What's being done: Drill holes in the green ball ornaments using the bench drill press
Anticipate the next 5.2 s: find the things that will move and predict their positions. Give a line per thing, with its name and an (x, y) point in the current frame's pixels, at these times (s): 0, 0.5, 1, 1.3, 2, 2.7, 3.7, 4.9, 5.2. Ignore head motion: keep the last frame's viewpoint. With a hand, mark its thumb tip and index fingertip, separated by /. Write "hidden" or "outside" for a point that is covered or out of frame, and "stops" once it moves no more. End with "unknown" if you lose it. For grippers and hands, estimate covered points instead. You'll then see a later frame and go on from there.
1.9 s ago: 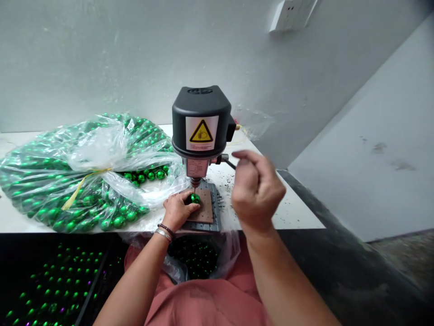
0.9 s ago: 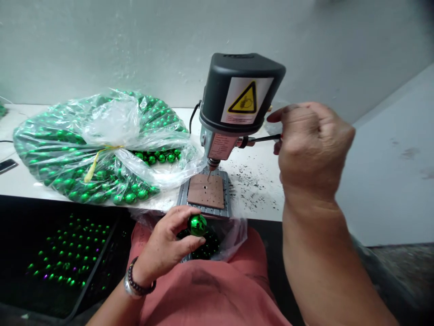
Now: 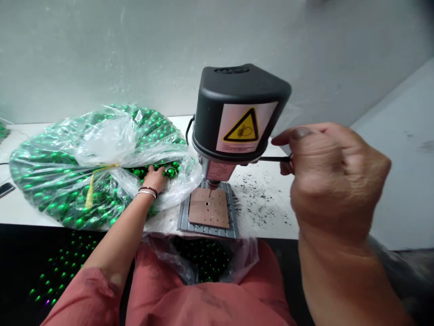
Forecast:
drill press feed lever with red grip: (277, 159) (279, 162) (283, 164) (285, 164) (285, 165) (276, 170) (277, 166) (284, 164) (283, 162)
green ball ornament: hidden (184, 200) (195, 205) (201, 203) (205, 201) (208, 201) (207, 201) hidden hidden
green ball ornament: hidden (183, 229) (201, 235) hidden hidden hidden hidden (217, 213) (220, 208)
left hand: (167, 177)/(165, 169) (182, 197)/(186, 189) (197, 206)/(195, 192) (205, 210)/(201, 195) (208, 205)/(206, 189) (211, 207)/(210, 193) (210, 206)/(208, 196) (205, 205)/(206, 199) (208, 205)/(207, 194)
right hand: (303, 131)/(274, 141) (303, 131)/(275, 148) (309, 133)/(283, 154) (310, 133)/(285, 155) (312, 135)/(284, 154) (290, 165)/(271, 159) (296, 153)/(272, 146) (310, 128)/(281, 151) (303, 126)/(280, 147)

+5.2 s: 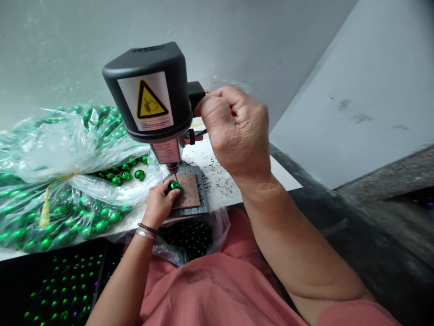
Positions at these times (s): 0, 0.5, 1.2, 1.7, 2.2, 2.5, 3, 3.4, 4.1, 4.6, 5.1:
drill press feed lever with red grip: (203, 132) (200, 138) (200, 142) (200, 129) (202, 130) (203, 130) (201, 132) stops
green ball ornament: (174, 187) (176, 186) (171, 188) (176, 277) hidden hidden hidden hidden hidden hidden hidden
green ball ornament: hidden hidden hidden hidden (133, 167) (167, 191) (176, 194) (173, 188) (176, 186) stops
left hand: (178, 190)/(177, 181) (183, 190)/(181, 180) (183, 191)/(178, 181) (153, 184)/(154, 176) (140, 170)/(135, 162) (166, 189)/(170, 184) (180, 197)/(175, 190) (175, 189)/(174, 186) (179, 192)/(174, 183) (181, 190)/(175, 182) (182, 190)/(180, 183)
right hand: (205, 97)/(199, 120) (208, 134)/(196, 135) (208, 138)/(195, 132) (203, 93)/(189, 107) (205, 98)/(191, 113) (206, 99)/(192, 117) (206, 97)/(197, 119) (206, 101)/(197, 119) (205, 102)/(198, 120) (203, 103)/(197, 121) (206, 111)/(196, 123)

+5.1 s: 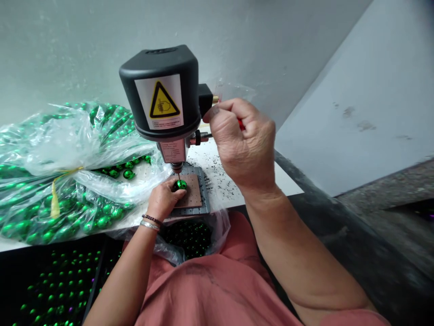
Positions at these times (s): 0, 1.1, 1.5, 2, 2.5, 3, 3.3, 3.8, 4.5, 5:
drill press feed lever with red grip: (210, 135) (208, 143) (211, 131) (211, 133) (211, 135) (211, 135) (211, 136) (208, 144) (209, 125) (207, 112)
green ball ornament: (181, 186) (180, 187) (184, 229) hidden hidden hidden hidden hidden hidden hidden
green ball ornament: hidden hidden hidden (166, 195) (175, 191) (179, 186) (180, 186) (181, 186) (180, 186) (196, 239)
left hand: (184, 189)/(182, 182) (183, 190)/(181, 182) (182, 204)/(180, 199) (172, 199)/(170, 194) (177, 195)/(173, 188) (181, 189)/(178, 179) (183, 191)/(178, 180) (184, 190)/(178, 181) (184, 191)/(182, 184) (140, 173)/(141, 166)
right hand: (216, 113)/(205, 123) (217, 137)/(205, 129) (215, 100)/(199, 108) (217, 103)/(201, 116) (218, 105)/(202, 118) (219, 107)/(204, 121) (216, 110)/(204, 123) (213, 151)/(203, 142) (214, 93)/(202, 115) (208, 68)/(205, 90)

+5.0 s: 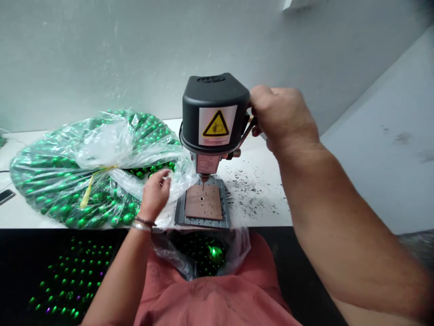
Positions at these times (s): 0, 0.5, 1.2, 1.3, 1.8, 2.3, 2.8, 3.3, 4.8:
drill press feed lever with red grip: (247, 131) (248, 131) (247, 135) (246, 137) (249, 139) (248, 139) (251, 157) (248, 166) (253, 151)
green ball ornament: hidden hidden (188, 198) (190, 199) (200, 196) (202, 195) (202, 196) (203, 196) hidden
green ball ornament: hidden hidden (181, 217) (185, 218) hidden hidden hidden hidden (192, 204)
left hand: (168, 178)/(169, 171) (159, 171)/(156, 163) (188, 201)/(187, 190) (194, 202)/(191, 190) (201, 200)/(202, 191) (205, 200)/(202, 190) (206, 200)/(202, 195) (206, 200)/(202, 195) (194, 198)/(198, 196)
right hand: (255, 93)/(249, 112) (258, 88)/(254, 112) (258, 88)/(246, 108) (260, 86)/(247, 108) (264, 85)/(251, 108) (264, 87)/(251, 109) (265, 153)/(248, 147) (254, 175)/(247, 159) (267, 126)/(249, 128)

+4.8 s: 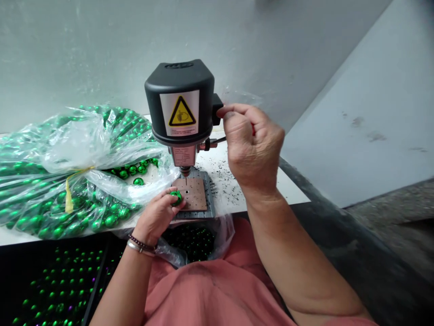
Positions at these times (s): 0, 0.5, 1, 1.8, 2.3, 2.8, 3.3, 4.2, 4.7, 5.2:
drill press feed lever with red grip: (222, 139) (223, 140) (222, 135) (221, 129) (222, 128) (226, 132) (222, 151) (220, 131) stops
green ball ornament: (176, 198) (182, 193) (186, 188) (184, 188) (184, 187) (187, 189) (188, 189) (187, 208) hidden hidden
left hand: (176, 193)/(181, 190) (184, 196)/(183, 189) (187, 191)/(188, 182) (185, 189)/(187, 183) (186, 189)/(184, 180) (191, 193)/(190, 183) (191, 194)/(189, 183) (192, 215)/(192, 203) (146, 173)/(139, 166) (153, 168)/(148, 160)

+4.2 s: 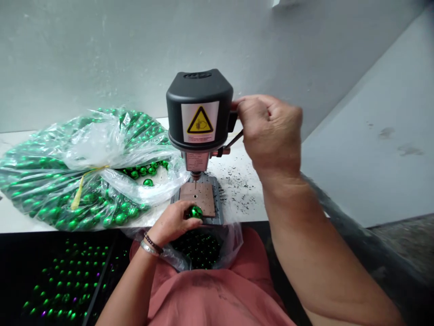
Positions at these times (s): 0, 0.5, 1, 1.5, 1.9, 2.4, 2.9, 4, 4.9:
drill press feed lever with red grip: (235, 139) (235, 138) (237, 138) (239, 142) (242, 144) (240, 148) (238, 157) (238, 146) (236, 150)
green ball ornament: hidden hidden (156, 168) (182, 195) (191, 193) (195, 193) (196, 193) (194, 194) (200, 228)
left hand: (200, 220)/(200, 208) (156, 174)/(149, 167) (163, 170)/(158, 162) (185, 195)/(186, 189) (193, 196)/(192, 187) (199, 196)/(195, 186) (199, 197)/(196, 187) (197, 200)/(194, 191) (203, 231)/(197, 212)
right hand: (245, 100)/(227, 115) (247, 102)/(229, 109) (247, 102)/(231, 108) (250, 107)/(233, 116) (249, 106)/(235, 118) (249, 128)/(234, 125) (248, 155)/(232, 166) (251, 127)/(233, 123) (248, 128)/(230, 126)

